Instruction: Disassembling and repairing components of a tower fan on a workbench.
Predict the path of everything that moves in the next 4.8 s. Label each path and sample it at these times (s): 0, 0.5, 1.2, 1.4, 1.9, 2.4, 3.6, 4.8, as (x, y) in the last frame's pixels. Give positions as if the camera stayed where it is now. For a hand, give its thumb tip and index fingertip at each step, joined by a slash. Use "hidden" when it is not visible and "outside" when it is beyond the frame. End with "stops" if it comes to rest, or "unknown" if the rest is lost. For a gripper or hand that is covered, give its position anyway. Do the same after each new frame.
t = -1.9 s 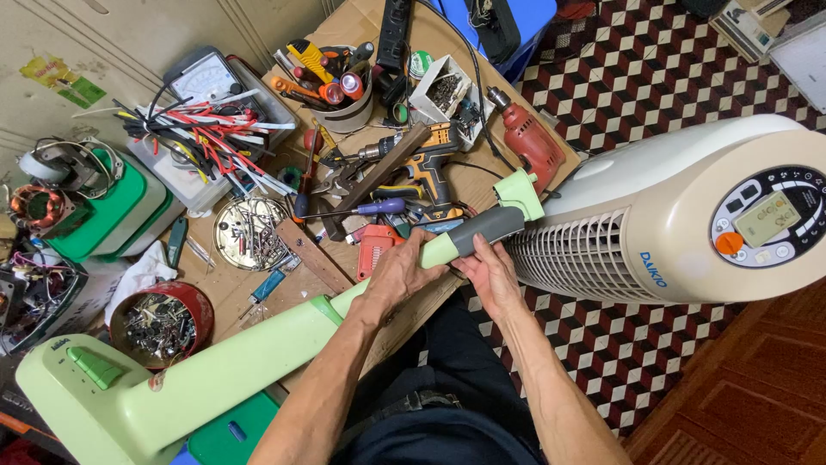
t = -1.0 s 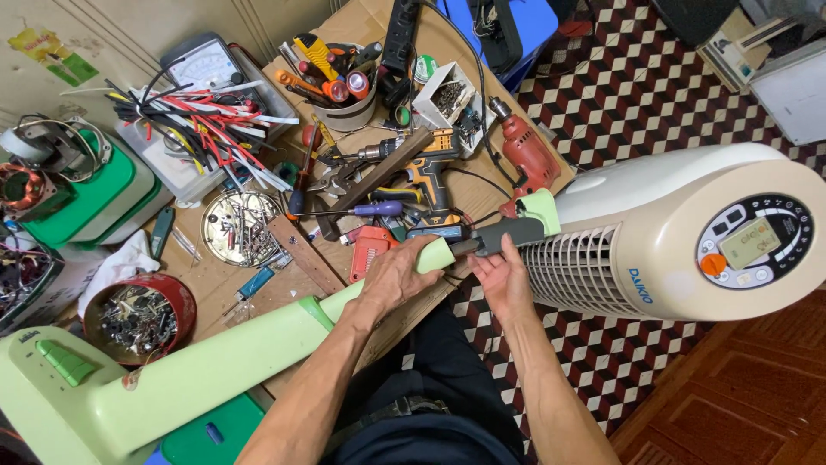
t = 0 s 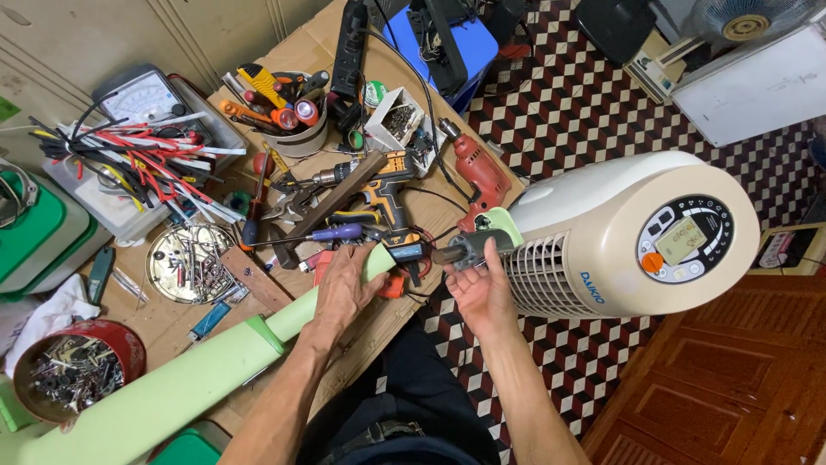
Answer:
light green fan stand column with control base: (178, 390) (173, 403) (158, 411) (158, 411) (158, 411) (158, 411) (158, 411) (183, 418)
gray and green fan neck joint: (485, 242) (471, 233) (433, 242) (430, 242) (427, 244) (426, 242) (446, 233) (473, 233)
left hand: (383, 279)/(372, 244) (383, 261)/(375, 241) (404, 266)/(400, 251) (405, 268)/(400, 254) (407, 274)/(401, 259) (406, 273)/(401, 258) (384, 274)/(377, 235) (398, 294)/(375, 265)
right hand: (492, 244)/(463, 250) (473, 246)/(449, 252) (442, 243)/(424, 255) (441, 245)/(424, 257) (438, 244)/(423, 250) (438, 244)/(423, 249) (452, 235)/(435, 247) (453, 250)/(448, 247)

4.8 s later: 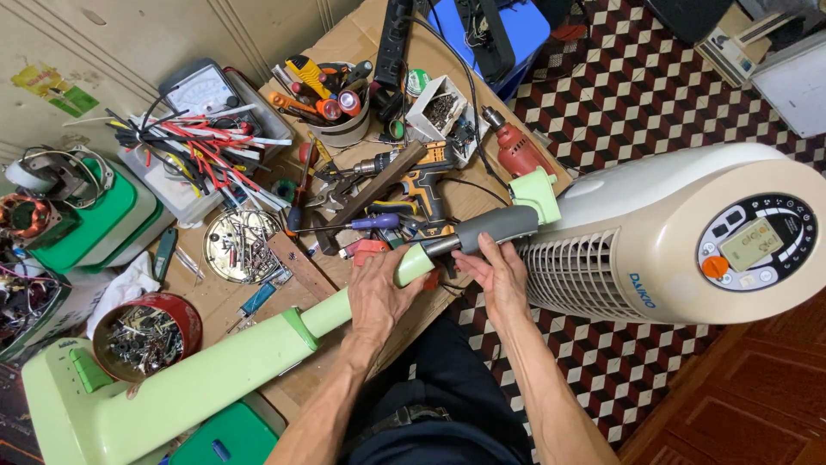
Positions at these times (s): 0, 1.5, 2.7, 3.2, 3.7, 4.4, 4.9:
light green fan stand column with control base: (219, 375) (216, 401) (203, 394) stops
gray and green fan neck joint: (507, 221) (470, 238) (474, 239) (479, 234) (475, 235) stops
left hand: (426, 278)/(406, 248) (425, 298)/(409, 253) (430, 301)/(411, 264) (427, 292)/(417, 266) (427, 290)/(414, 266) (425, 290)/(414, 266) (425, 286)/(416, 259)
right hand: (485, 237)/(480, 234) (448, 266)/(444, 250) (454, 262)/(447, 251) (458, 258)/(452, 248) (453, 259)/(448, 248) stops

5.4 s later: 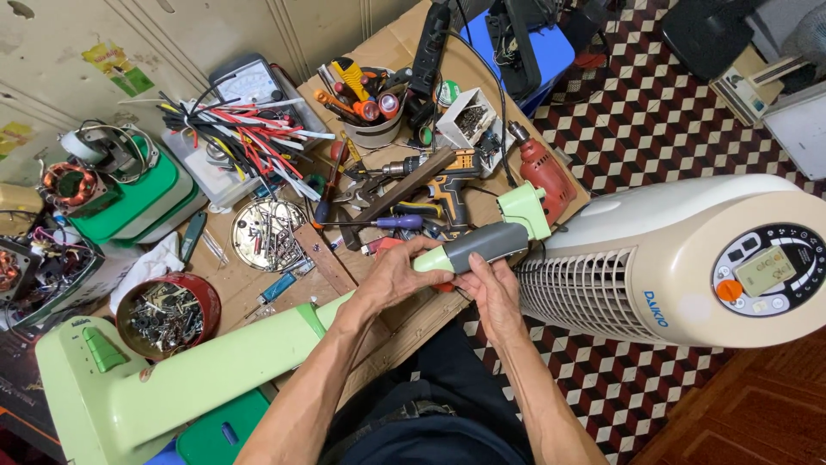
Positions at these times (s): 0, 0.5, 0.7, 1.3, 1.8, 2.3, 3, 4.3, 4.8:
left hand: (450, 280)/(443, 250) (451, 272)/(438, 241) (448, 271)/(438, 239) (447, 271)/(438, 238) (454, 270)/(435, 235) (451, 268)/(433, 242) stops
right hand: (476, 257)/(469, 246) (472, 250)/(467, 242) (471, 250)/(467, 244) (469, 250)/(467, 246) (465, 250)/(465, 238) (464, 251)/(465, 243) (465, 251)/(467, 243) (459, 250)/(453, 242) (456, 253)/(450, 245)

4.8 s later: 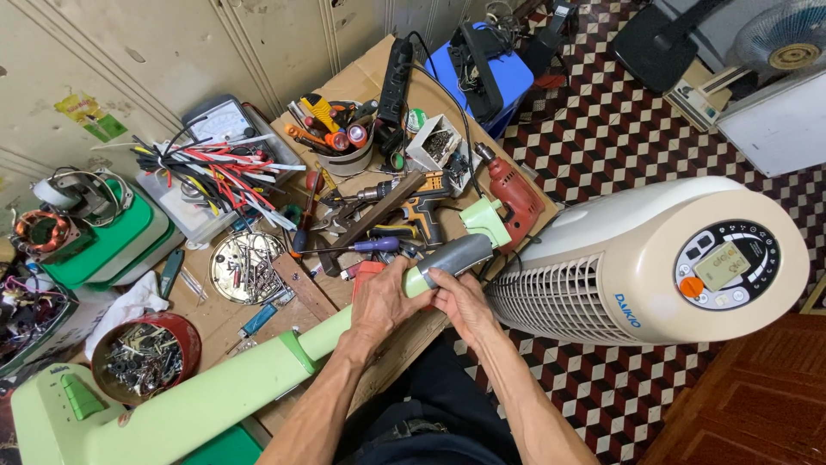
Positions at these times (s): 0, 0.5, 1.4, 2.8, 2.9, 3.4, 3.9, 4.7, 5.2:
left hand: (431, 292)/(412, 270) (429, 292)/(413, 268) (431, 291)/(413, 271) (414, 290)/(406, 287) (415, 289)/(410, 283) (414, 290)/(414, 271) stops

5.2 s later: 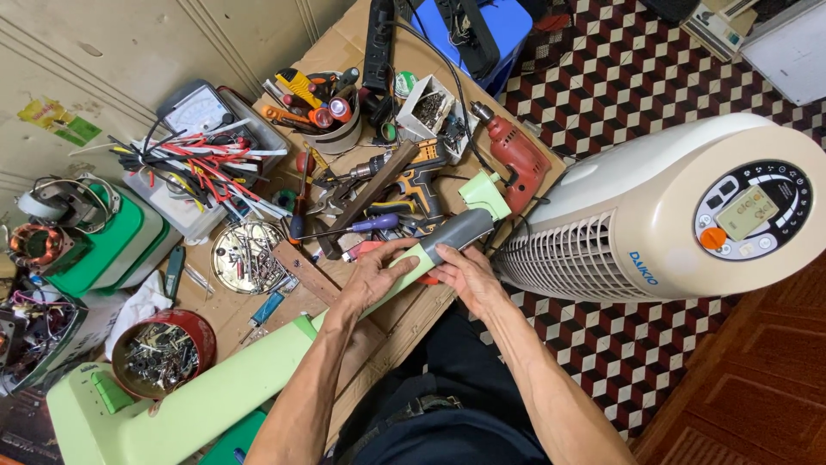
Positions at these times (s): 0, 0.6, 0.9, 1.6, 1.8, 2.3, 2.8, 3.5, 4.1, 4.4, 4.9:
gray and green fan neck joint: (467, 225) (462, 230) (461, 229) (459, 226) (454, 226) (475, 211) (475, 212) (479, 209) (476, 217) stops
left hand: (416, 261)/(415, 241) (418, 261)/(412, 252) (417, 263)/(414, 254) (416, 261)/(409, 247) (418, 291)/(397, 245) (427, 270)/(420, 228) (427, 268)/(420, 230) (431, 264)/(424, 227) (430, 257)/(420, 225) (432, 261)/(418, 228) (434, 254)/(413, 237)
right hand: (441, 249)/(438, 241) (436, 254)/(432, 245) (438, 252)/(431, 245) (435, 249)/(433, 244) (429, 250)/(428, 243) (450, 234)/(449, 229) (450, 234)/(449, 229) (452, 232)/(453, 229) (449, 236)/(448, 229) stops

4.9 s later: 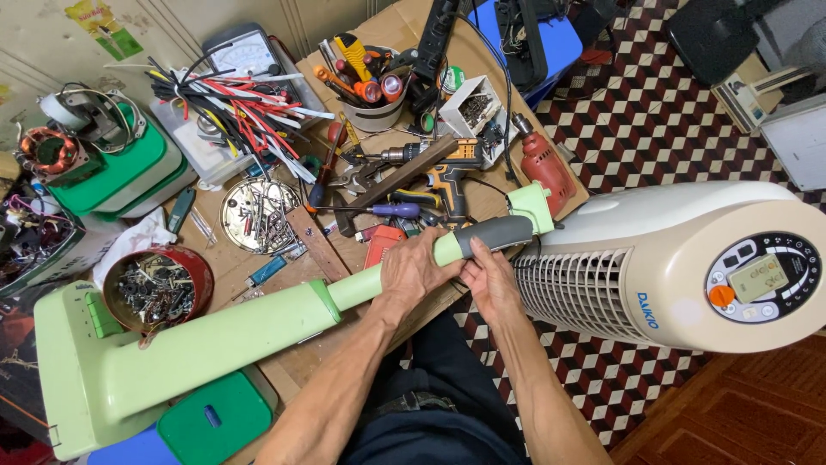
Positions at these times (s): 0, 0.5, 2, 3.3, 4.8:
light green fan stand column with control base: (230, 337) (235, 340) (236, 335) (237, 337) (211, 365)
gray and green fan neck joint: (505, 229) (504, 230) (504, 229) (503, 230) (528, 208)
left hand: (459, 257)/(441, 236) (463, 260)/(442, 237) (458, 263)/(446, 231) (446, 273)/(444, 237) (440, 283)/(425, 246)
right hand: (476, 242)/(471, 236) (476, 242)/(470, 236) (474, 244)/(472, 235) (474, 245)/(468, 239) (506, 223)/(492, 220)

